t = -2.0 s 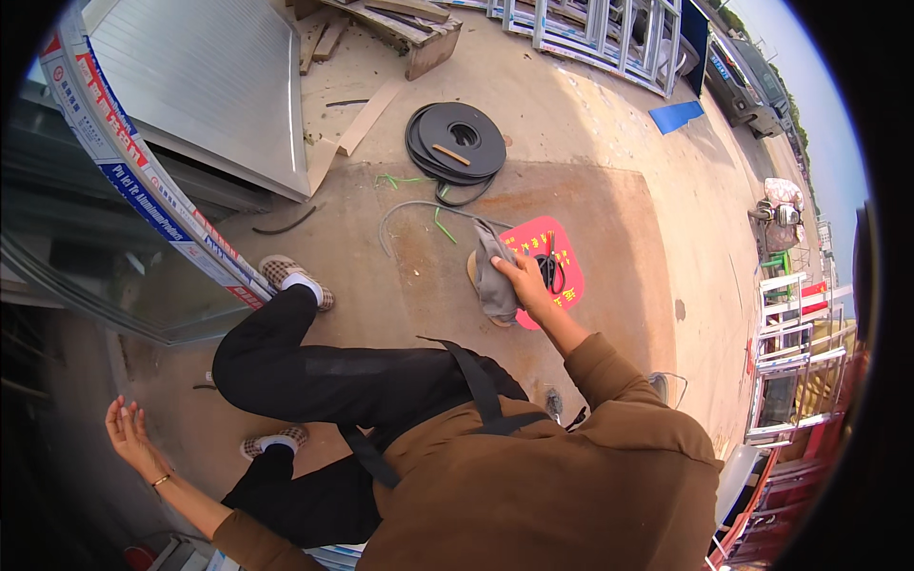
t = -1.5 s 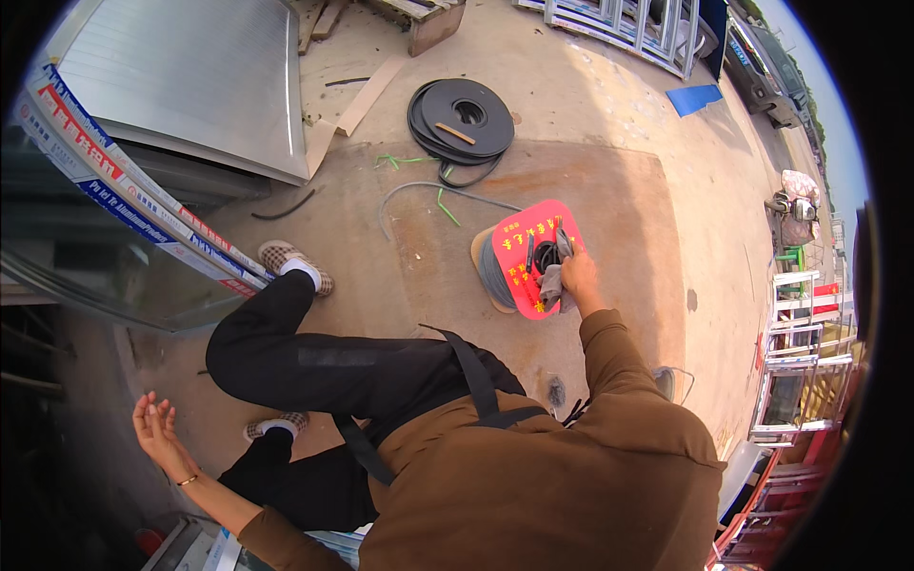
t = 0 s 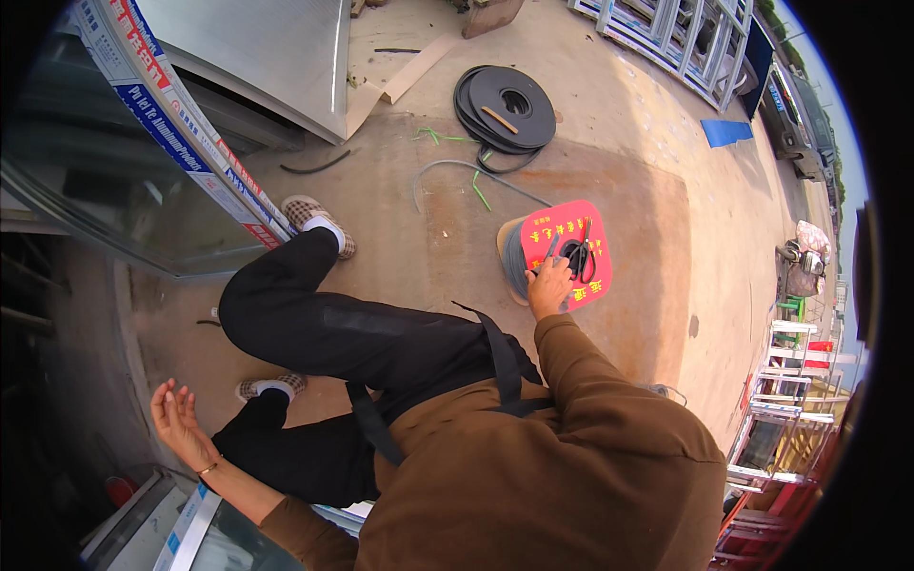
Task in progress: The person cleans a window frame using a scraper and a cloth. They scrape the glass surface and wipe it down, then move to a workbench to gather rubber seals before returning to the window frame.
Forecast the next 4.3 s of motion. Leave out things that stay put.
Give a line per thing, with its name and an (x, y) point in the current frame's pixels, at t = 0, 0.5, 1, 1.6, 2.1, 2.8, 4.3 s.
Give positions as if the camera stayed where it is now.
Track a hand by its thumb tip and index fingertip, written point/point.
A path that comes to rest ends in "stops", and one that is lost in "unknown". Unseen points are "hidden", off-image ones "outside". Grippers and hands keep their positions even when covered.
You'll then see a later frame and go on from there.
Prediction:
gray cloth: hidden hidden hidden hidden hidden (523, 286) (173, 406)
left hand: (168, 394)/(165, 384) (165, 392)/(163, 382) (166, 392)/(164, 382) (168, 391)/(166, 381) (169, 388)/(168, 380) (170, 389)/(167, 379) (356, 423)/(359, 416)
right hand: (530, 273)/(548, 265) (529, 277)/(542, 268) (530, 273)/(540, 265) (532, 273)/(538, 266) (529, 271)/(543, 266) (522, 270)/(532, 262) (135, 386)/(143, 387)

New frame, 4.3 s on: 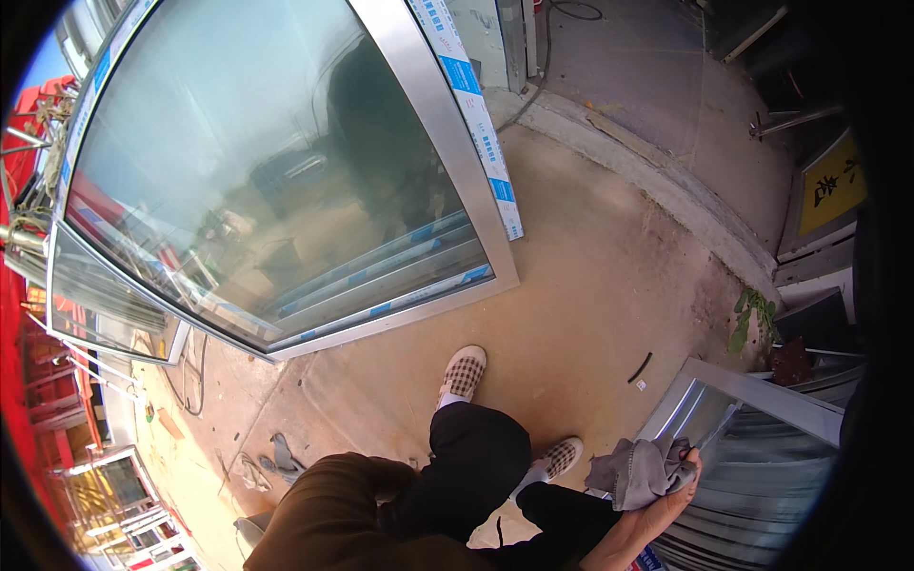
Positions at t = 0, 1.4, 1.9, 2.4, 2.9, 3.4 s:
gray cloth: (636, 471) (277, 490) (219, 279) (212, 161) (190, 138) (131, 119)
metal scraper blade: hidden (221, 415) (168, 216) (180, 217) (159, 238) (138, 258)
left hand: (443, 455)/(446, 451) (217, 442)/(218, 426) (168, 226)/(169, 223) (177, 222)/(177, 222) (158, 242)/(159, 243) (135, 263)/(137, 259)
right hand: (697, 463)/(687, 456) (254, 447)/(257, 449) (213, 239)/(213, 226) (213, 188)/(177, 181) (191, 160)/(162, 158) (125, 137)/(105, 125)

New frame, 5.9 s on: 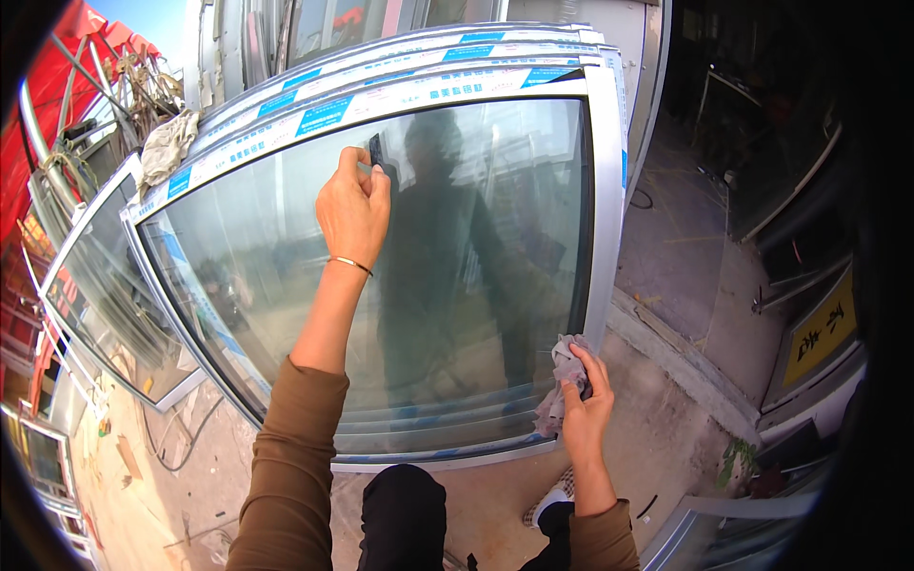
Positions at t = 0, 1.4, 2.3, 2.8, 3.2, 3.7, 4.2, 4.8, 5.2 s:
metal scraper blade: (377, 153) (414, 145) (442, 164) (463, 139) (502, 134) (531, 123) (545, 126) (529, 165) (510, 153)
left hand: (378, 170)/(369, 166) (397, 152)/(405, 146) (423, 158)/(428, 157) (449, 143)/(455, 141) (483, 145)/(493, 142) (511, 135)/(517, 134) (531, 135)/(542, 135) (512, 170)/(524, 169) (489, 157)/(500, 154)
right hand: (570, 385)/(573, 350) (562, 387)/(567, 352) (557, 388)/(560, 354) (553, 389)/(556, 355) (552, 389)/(559, 355) (550, 390)/(556, 356) (554, 390)/(561, 355) stops

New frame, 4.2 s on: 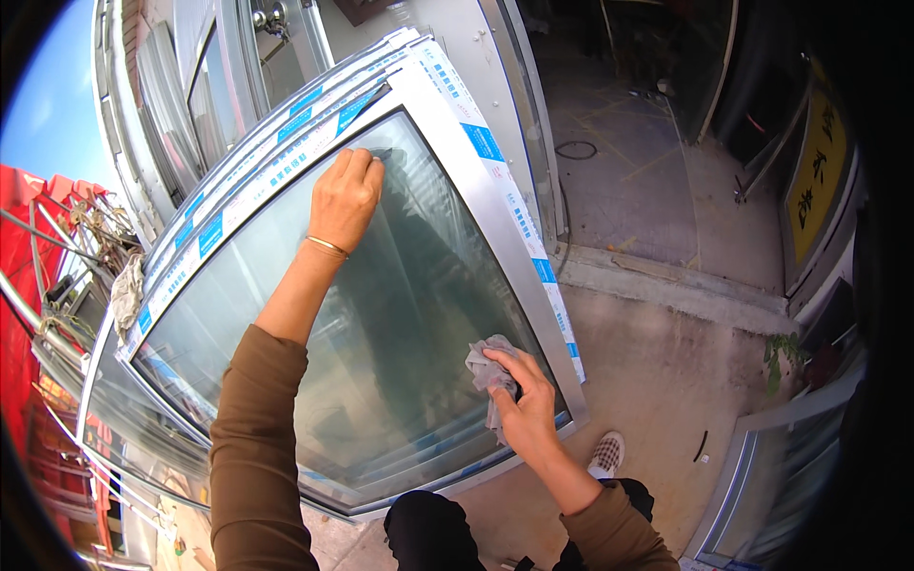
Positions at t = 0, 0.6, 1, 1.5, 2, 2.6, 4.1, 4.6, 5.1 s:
metal scraper blade: (380, 154) (383, 196) (364, 194) (311, 170) (411, 195) (293, 280) (284, 245) (245, 299) (250, 271)
left hand: (372, 169)/(380, 164) (371, 208)/(377, 202) (350, 206)/(354, 200) (320, 190)/(321, 190) (391, 193)/(388, 202) (296, 286)/(291, 293) (289, 251)/(287, 262) (240, 289)/(241, 299) (240, 274)/(241, 284)

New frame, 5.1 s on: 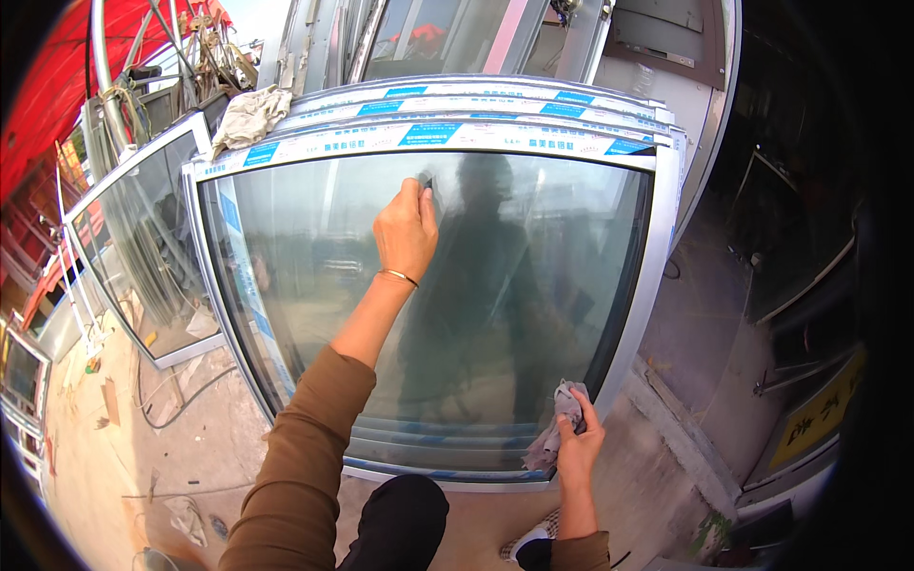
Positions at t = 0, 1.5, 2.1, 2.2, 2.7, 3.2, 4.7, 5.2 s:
metal scraper blade: (430, 191) (344, 203) (316, 196) (324, 199) (357, 206) (331, 201) (473, 185) (450, 193)
left hand: (417, 186)/(411, 196) (323, 183)/(320, 192) (312, 180)/(308, 190) (318, 181)/(313, 192) (341, 188)/(336, 197) (325, 181)/(323, 192) (460, 184)/(452, 189) (438, 173)/(432, 182)

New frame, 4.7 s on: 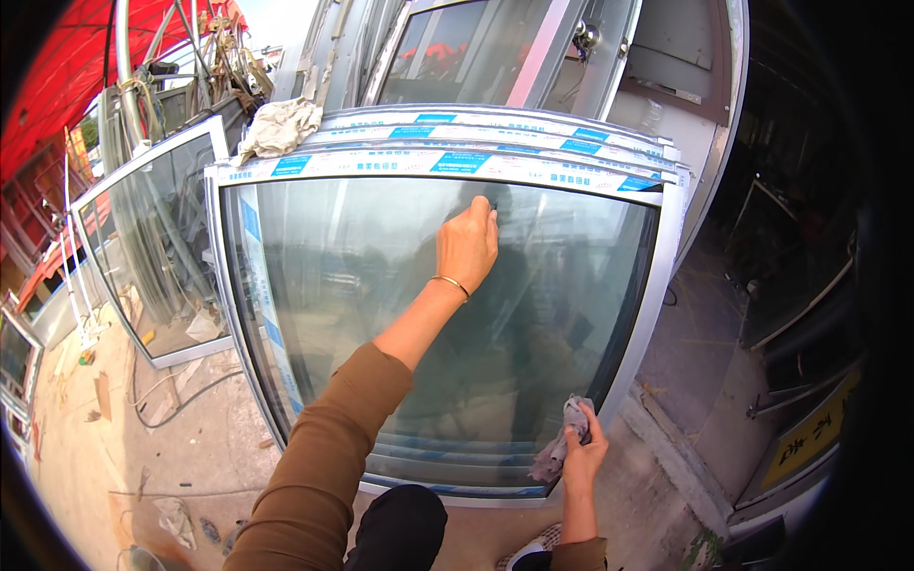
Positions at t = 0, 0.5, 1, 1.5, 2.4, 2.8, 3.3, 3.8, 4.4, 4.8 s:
metal scraper blade: (494, 213) (472, 219) (472, 220) (453, 221) (368, 220) (415, 237) (481, 219) (545, 269) (532, 231) (542, 279)
left hand: (483, 210)/(475, 215) (463, 198)/(457, 207) (463, 198)/(457, 207) (444, 200)/(438, 208) (363, 201)/(359, 213) (403, 211)/(396, 221) (486, 228)/(477, 234) (536, 254)/(527, 258) (533, 245)/(524, 248) (533, 262)/(523, 264)

